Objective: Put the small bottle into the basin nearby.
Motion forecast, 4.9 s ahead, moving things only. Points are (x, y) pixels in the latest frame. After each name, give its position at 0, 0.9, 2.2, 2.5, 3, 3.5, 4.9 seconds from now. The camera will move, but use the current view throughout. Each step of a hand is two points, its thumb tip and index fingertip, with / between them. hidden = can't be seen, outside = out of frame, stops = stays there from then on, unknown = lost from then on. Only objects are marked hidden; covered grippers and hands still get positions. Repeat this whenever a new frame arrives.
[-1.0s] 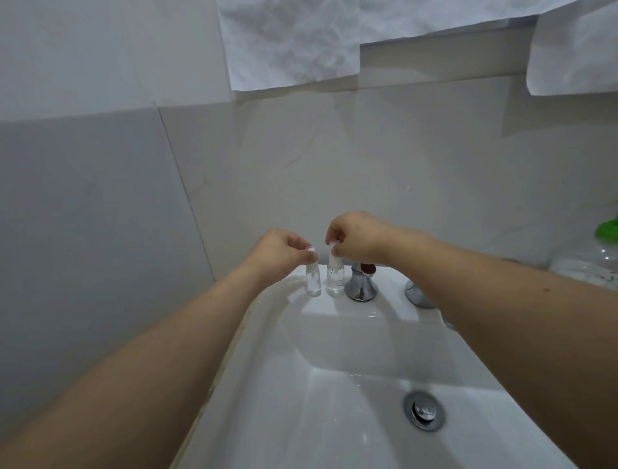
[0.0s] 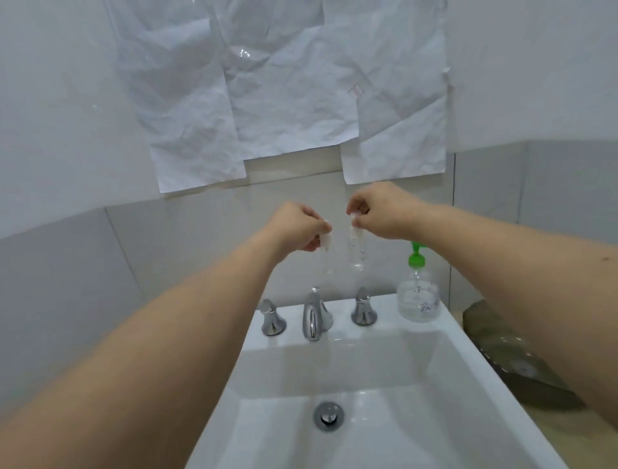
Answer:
slim clear spray bottle: (326, 255) (527, 319) (528, 343) (520, 340) stops
small clear spray bottle: (357, 245) (560, 315) (559, 340) (565, 339) stops
left hand: (326, 229)/(322, 232) (504, 297)/(502, 297) (503, 323)/(499, 319) (507, 300)/(486, 287) (440, 230)/(420, 220) (235, 232)/(225, 222) (104, 400)/(105, 387)
right hand: (353, 213)/(348, 211) (526, 290)/(525, 288) (541, 320)/(525, 297) (541, 310)/(531, 285) (491, 254)/(484, 214) (289, 260)/(284, 214) (136, 373)/(145, 354)

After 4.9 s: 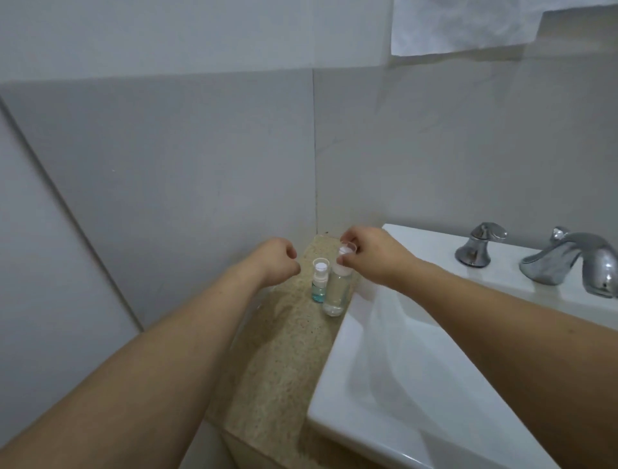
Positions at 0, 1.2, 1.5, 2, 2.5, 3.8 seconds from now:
small bottle with blue liquid: (320, 281) (506, 215) outside outside outside outside
tall clear capped bottle: (338, 283) (584, 203) outside outside outside outside
left hand: (296, 267)/(292, 256) (498, 165)/(477, 172) outside outside outside outside
right hand: (338, 254)/(342, 239) outside/(616, 113) outside outside outside outside

